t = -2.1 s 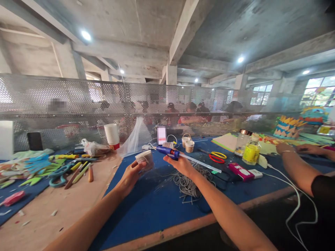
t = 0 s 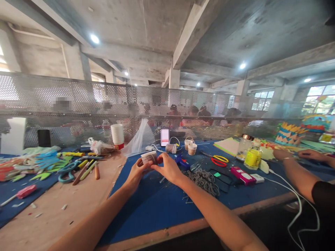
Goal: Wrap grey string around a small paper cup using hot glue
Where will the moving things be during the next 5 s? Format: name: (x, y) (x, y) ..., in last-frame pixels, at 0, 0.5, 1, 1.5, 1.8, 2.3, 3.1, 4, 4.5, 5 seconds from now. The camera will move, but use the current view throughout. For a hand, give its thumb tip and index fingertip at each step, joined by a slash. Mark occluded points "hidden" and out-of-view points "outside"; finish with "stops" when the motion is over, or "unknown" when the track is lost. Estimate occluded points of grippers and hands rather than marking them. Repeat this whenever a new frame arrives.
small paper cup wrapped in string: (149, 160) (151, 161) (153, 162) (153, 162) (154, 163) stops
strand of grey string: (159, 165) (161, 161) (163, 160) (164, 160) stops
left hand: (152, 161)/(152, 158) (155, 163)/(153, 158) (156, 164)/(155, 158) (156, 165)/(157, 158) (156, 165)/(157, 158) (157, 166)/(158, 158) stops
right hand: (152, 167)/(157, 162) (159, 163)/(160, 163) (163, 158)/(164, 159) stops

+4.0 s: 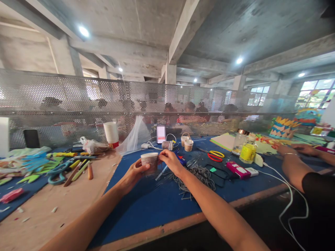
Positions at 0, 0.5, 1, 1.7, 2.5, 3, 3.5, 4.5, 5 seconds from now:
small paper cup wrapped in string: (150, 162) (149, 163) (150, 162) (149, 159) (149, 158) (148, 158) (145, 157) (139, 156) (140, 156)
strand of grey string: (159, 155) (159, 155) (159, 155) (158, 159) (156, 160) (156, 160) (152, 161) (161, 166) (161, 176)
left hand: (150, 165)/(155, 157) (150, 165)/(156, 157) (150, 165)/(155, 157) (148, 162)/(152, 156) (149, 161)/(152, 157) (148, 160)/(151, 156) (147, 159)/(148, 156) (141, 156)/(140, 155) (142, 156)/(141, 155)
right hand: (157, 155)/(159, 157) (156, 155)/(159, 157) (157, 154)/(160, 157) (148, 166)/(152, 159) (147, 170)/(153, 156) (146, 169)/(152, 157) (150, 164)/(153, 159) (182, 180)/(182, 183) (178, 170)/(176, 172)

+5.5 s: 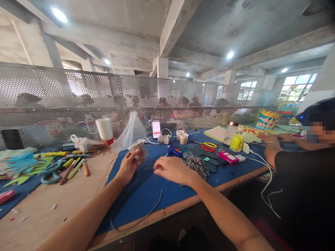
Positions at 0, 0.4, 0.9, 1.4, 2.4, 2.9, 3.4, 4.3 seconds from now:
blue hot glue gun: (173, 151) (173, 151) (173, 151) (173, 151) (173, 145) (171, 134) (156, 147) (156, 148)
tangled pile of grey string: (195, 166) (195, 166) (182, 163) (187, 160) stops
right hand: (157, 173)/(156, 172) (196, 189)/(197, 187) (183, 168)/(186, 169) (157, 145)/(155, 145) (177, 148)/(176, 146) (166, 137)/(165, 138) (151, 153)/(153, 154) (151, 154)/(155, 154)

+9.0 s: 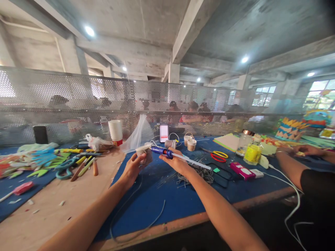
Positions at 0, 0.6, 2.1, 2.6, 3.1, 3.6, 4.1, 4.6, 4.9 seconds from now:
blue hot glue gun: (164, 153) (165, 153) (168, 148) (177, 149) (179, 153) (179, 156) (184, 159) stops
strand of grey string: (113, 217) (113, 217) (113, 217) (113, 217) (113, 217) (113, 217) (117, 213) (122, 212) (132, 208)
right hand: (160, 156)/(165, 157) (160, 155)/(165, 157) (162, 152)/(164, 155) (179, 155)/(182, 151) (181, 159)/(183, 155) (180, 157)/(183, 153) (147, 164)/(152, 160) (156, 156)/(157, 156) (158, 152)/(160, 153)

